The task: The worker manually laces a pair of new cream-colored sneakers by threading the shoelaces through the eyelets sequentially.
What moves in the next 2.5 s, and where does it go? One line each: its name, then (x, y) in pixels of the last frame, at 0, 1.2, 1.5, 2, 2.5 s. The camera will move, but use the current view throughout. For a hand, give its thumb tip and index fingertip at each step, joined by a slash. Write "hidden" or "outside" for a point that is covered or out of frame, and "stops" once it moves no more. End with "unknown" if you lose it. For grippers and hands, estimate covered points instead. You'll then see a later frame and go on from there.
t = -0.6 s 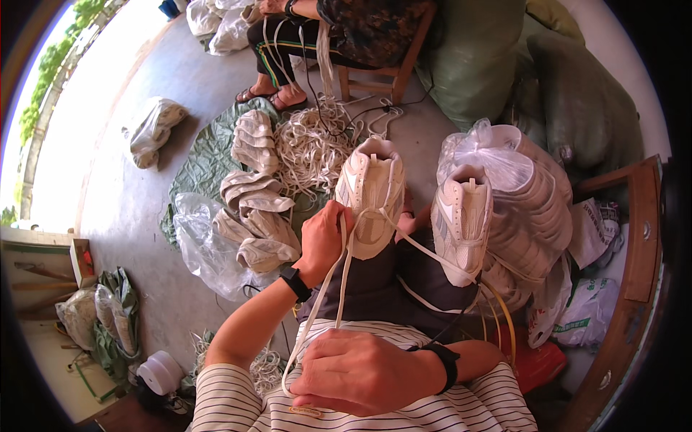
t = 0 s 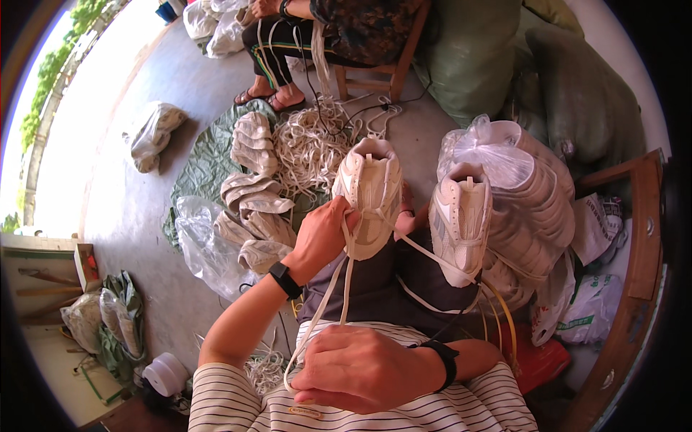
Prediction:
cream sneaker: (368, 199) (364, 196) (367, 197) (374, 204) (373, 212)
cream flat shoelace: (349, 254) (419, 248) (422, 248) (430, 255) (430, 262)
left hand: (351, 210)/(345, 209) (352, 207)/(367, 189) (354, 211)/(369, 201) (362, 206)/(358, 201) (369, 214)/(364, 203)
right hand: (303, 400)/(308, 384) (368, 199)/(399, 169) (370, 200)/(400, 171) (377, 204)/(407, 174) (377, 210)/(408, 181)

